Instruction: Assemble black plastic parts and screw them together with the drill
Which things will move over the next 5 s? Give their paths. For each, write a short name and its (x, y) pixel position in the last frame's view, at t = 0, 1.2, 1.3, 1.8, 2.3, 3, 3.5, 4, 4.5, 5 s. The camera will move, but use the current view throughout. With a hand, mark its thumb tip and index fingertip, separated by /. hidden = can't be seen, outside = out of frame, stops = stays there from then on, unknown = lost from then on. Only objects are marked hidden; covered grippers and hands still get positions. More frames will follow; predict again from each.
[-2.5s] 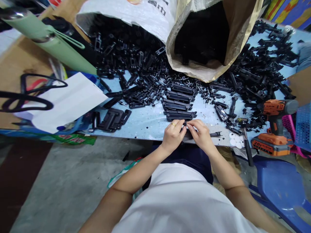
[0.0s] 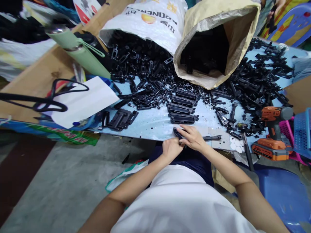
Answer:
orange cordless drill: (274, 132) (274, 132) (274, 132) (274, 132) (274, 132) (274, 132) (274, 132) (283, 130) (205, 75) (195, 71)
black plastic hinged channel: (180, 133) (182, 131) (193, 134) (191, 136) (193, 137) (208, 166) (178, 128) stops
black plastic forked arm: (210, 138) (210, 138) (199, 140) (199, 141) (206, 139) hidden hidden hidden hidden hidden
left hand: (181, 141)/(177, 144) (185, 134)/(183, 134) (190, 137)/(190, 131) (189, 133)/(181, 135) (191, 132)/(183, 135) (199, 176)/(205, 151) (196, 125)/(187, 111) (197, 119)/(190, 106) (204, 108)/(196, 97) (204, 110)/(195, 97)
right hand: (181, 141)/(178, 131) (184, 140)/(182, 128) (194, 143)/(198, 130) (198, 141)/(207, 142) (191, 145)/(195, 135) (191, 139)/(190, 132) (267, 120)/(266, 123) (262, 118)/(268, 118) (196, 87)/(196, 83) (187, 83)/(188, 80)

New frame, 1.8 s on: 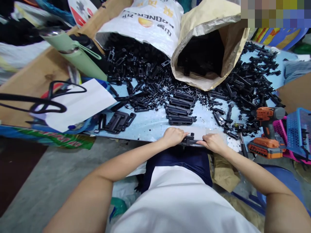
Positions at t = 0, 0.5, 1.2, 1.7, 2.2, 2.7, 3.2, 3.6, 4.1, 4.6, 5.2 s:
orange cordless drill: (268, 131) (268, 131) (268, 131) (268, 131) (276, 129) (202, 77) (191, 73) (186, 78) (181, 85) (175, 96) (176, 108)
black plastic hinged channel: (189, 137) (191, 138) (206, 165) (176, 129) (174, 131) stops
black plastic forked arm: (197, 142) (204, 139) hidden hidden hidden hidden hidden hidden hidden hidden hidden
left hand: (188, 134)/(180, 136) (189, 133)/(181, 136) (198, 176)/(203, 151) (194, 126)/(185, 113) (195, 120)/(187, 107) (201, 109)/(193, 98) (202, 111)/(192, 98) (201, 110)/(193, 98) (197, 124)/(187, 109) (197, 125)/(188, 109) (196, 124)/(190, 110)
right hand: (196, 142)/(205, 142) (189, 146)/(193, 136) (189, 139)/(188, 133) (261, 120)/(261, 123) (257, 118)/(262, 118) (193, 89)/(193, 85) (184, 85)/(185, 82) (180, 91)/(181, 90) (176, 99)/(177, 97) (171, 109)/(173, 106) (168, 121)/(170, 117)

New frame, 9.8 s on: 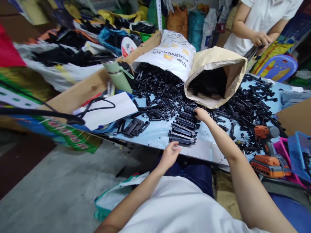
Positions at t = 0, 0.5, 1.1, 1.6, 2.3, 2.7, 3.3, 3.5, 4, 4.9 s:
bunch of black plastic assemblies: (185, 126) (183, 128) (182, 127) (174, 127) (124, 203) (121, 194) (121, 194) (121, 194) hidden hidden
green and white woven sack: (114, 197) (114, 197) (114, 197) (114, 197) (114, 197) (115, 206) (116, 206) (118, 209) (118, 190) (125, 173)
left hand: (180, 146)/(179, 143) (181, 133)/(182, 137) (183, 126)/(179, 125) (178, 145)/(171, 136) (118, 198)/(124, 201) (118, 187)/(117, 187) unknown
right hand: (196, 115)/(193, 112) (184, 122)/(186, 118) (184, 127)/(185, 124) (179, 140)/(174, 126) (118, 205)/(127, 201) (124, 194)/(130, 189) (128, 183)/(131, 177) (135, 175)/(134, 163) (141, 158)/(143, 158) (162, 152)/(161, 155)

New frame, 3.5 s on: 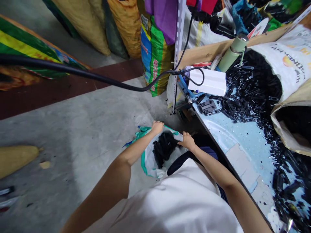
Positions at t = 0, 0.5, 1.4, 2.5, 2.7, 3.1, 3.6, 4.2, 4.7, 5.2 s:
green and white woven sack: (153, 152) (167, 144) (186, 140) stops
black plastic slotted link: hidden hidden hidden (225, 127) (229, 141) (232, 146) (240, 151) (243, 157) (249, 159) (254, 160)
black plastic channel: hidden hidden hidden hidden hidden (287, 125) (256, 164) (248, 163) (255, 165) (254, 166)
left hand: (164, 126)/(164, 128) (182, 112)/(182, 113) (219, 112)/(219, 111) (224, 129)/(224, 128) (227, 140)/(228, 139) (232, 147)/(232, 145) (249, 152)/(241, 153) (249, 158)/(246, 155) (252, 161)/(256, 158) (258, 161)/(259, 159)
right hand: (178, 143)/(181, 134) (192, 136)/(191, 137) (217, 151)/(213, 151) (274, 124)/(274, 123) (279, 122)/(283, 122) (280, 129)/(284, 125) (258, 166)/(256, 156) (249, 165)/(246, 155) (256, 170)/(256, 156) (252, 167)/(255, 155)

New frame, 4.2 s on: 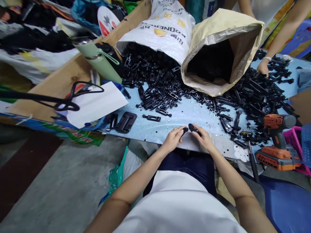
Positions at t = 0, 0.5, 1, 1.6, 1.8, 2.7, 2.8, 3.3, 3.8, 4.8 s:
black plastic slotted link: (184, 131) (185, 130) (187, 128) hidden hidden hidden hidden hidden (180, 140) (180, 141)
black plastic channel: (194, 130) (193, 130) (192, 132) (191, 136) (186, 135) (182, 136) (180, 137) (179, 136) (188, 133) (189, 133)
black plastic forked arm: hidden hidden hidden hidden (224, 101) (199, 144) (198, 143) (197, 140) (203, 140) (205, 139)
left hand: (183, 130)/(186, 127) (185, 131)/(189, 124) (186, 129)/(190, 123) (186, 135)/(191, 132) (182, 135)/(186, 132) (195, 146)/(193, 136) (195, 147)/(192, 135) (195, 144)/(192, 135) (176, 103)/(178, 104) (179, 130)/(182, 128)
right hand: (191, 133)/(188, 125) (193, 134)/(188, 123) (189, 136)/(187, 122) (224, 104)/(225, 103) (227, 106)/(227, 104) (198, 146)/(202, 144) (198, 145)/(201, 143) (198, 140)/(200, 138) (205, 134)/(205, 132) (200, 124)/(203, 125)

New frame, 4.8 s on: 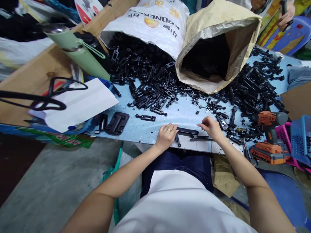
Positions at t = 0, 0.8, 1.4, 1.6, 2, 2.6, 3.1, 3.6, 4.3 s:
black plastic channel: (186, 131) (193, 134) (189, 139) (193, 174) (201, 168) (191, 108) stops
black plastic forked arm: (203, 138) (203, 138) (201, 143) (206, 174) hidden hidden hidden hidden hidden
black plastic channel: hidden hidden hidden hidden hidden hidden (205, 79) (193, 128) (194, 131)
black plastic slotted link: hidden hidden hidden hidden hidden hidden hidden (176, 125) (183, 127)
left hand: (176, 129)/(179, 127) (190, 142)/(193, 131) (188, 143)/(186, 136) (188, 159)/(185, 159) (194, 175)/(205, 151) (186, 104)/(183, 98) (170, 101)/(171, 101) (173, 132)/(175, 126) (186, 127)/(187, 120)
right hand: (197, 122)/(201, 124) (196, 140)/(195, 132) (198, 145)/(207, 141) (209, 174)/(210, 161) (202, 141)/(192, 133) (206, 77)/(205, 73) (201, 85)/(202, 88) (194, 137)/(194, 127) (191, 126)/(186, 117)

